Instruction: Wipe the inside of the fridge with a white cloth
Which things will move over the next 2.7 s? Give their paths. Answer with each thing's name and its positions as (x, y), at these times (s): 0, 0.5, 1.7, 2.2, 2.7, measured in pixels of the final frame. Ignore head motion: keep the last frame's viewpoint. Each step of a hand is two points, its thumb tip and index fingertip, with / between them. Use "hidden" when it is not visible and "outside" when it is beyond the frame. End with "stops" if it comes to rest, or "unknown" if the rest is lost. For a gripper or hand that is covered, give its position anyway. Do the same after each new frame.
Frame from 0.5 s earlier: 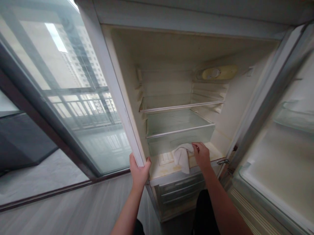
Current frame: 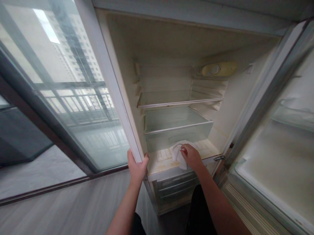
white cloth: (180, 153) (177, 149) (179, 142) (174, 145) (180, 153)
clear greenish crisper drawer: (177, 134) (177, 134) (177, 134) (179, 132) (182, 141)
right hand: (182, 151)/(180, 150) (180, 144)/(178, 147) (187, 136)/(188, 136) (180, 137)/(180, 139) (185, 146)/(183, 148)

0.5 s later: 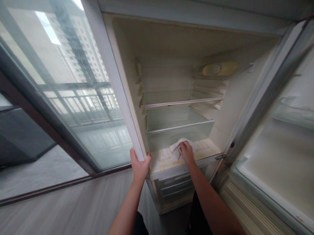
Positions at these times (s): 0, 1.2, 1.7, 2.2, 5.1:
white cloth: (179, 148) (181, 141) (175, 144) (181, 152) (162, 150)
clear greenish crisper drawer: (179, 133) (179, 133) (180, 132) (184, 140) (184, 157)
right hand: (181, 143)/(180, 146) (189, 135)/(190, 135) (181, 136)/(181, 138) (186, 145)/(185, 147) (159, 154)/(154, 145)

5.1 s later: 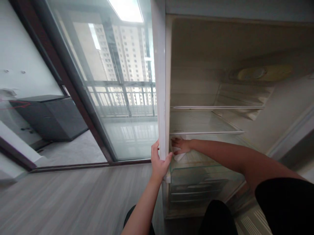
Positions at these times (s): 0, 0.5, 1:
white cloth: (179, 153) (197, 148) hidden
right hand: (176, 156)/(170, 145) (191, 152)/(188, 140) unknown

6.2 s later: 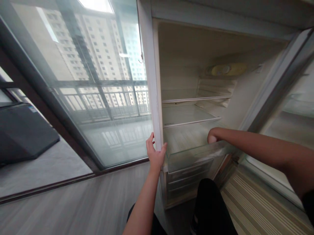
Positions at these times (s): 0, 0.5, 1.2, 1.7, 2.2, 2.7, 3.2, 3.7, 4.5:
white cloth: hidden (175, 155) (221, 133) (205, 148) (188, 136) (172, 140) (182, 135) (209, 130) (184, 148)
clear greenish crisper drawer: (194, 150) (194, 150) (194, 150) (197, 147) (191, 129) stops
left hand: (165, 143)/(154, 134) (164, 144)/(154, 135) (164, 143)/(154, 135) (161, 144)/(154, 137) (164, 144)/(154, 139) stops

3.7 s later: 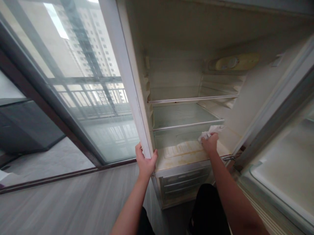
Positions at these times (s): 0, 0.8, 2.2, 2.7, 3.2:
white cloth: (210, 133) (181, 152) (197, 222) (210, 222) (218, 223)
left hand: (155, 150)/(146, 143) (155, 150)/(145, 144) (205, 232)/(202, 226) unknown
right hand: (205, 136)/(212, 134) (187, 158)/(187, 152) outside/(198, 234) outside/(215, 223) (221, 234)/(218, 222)

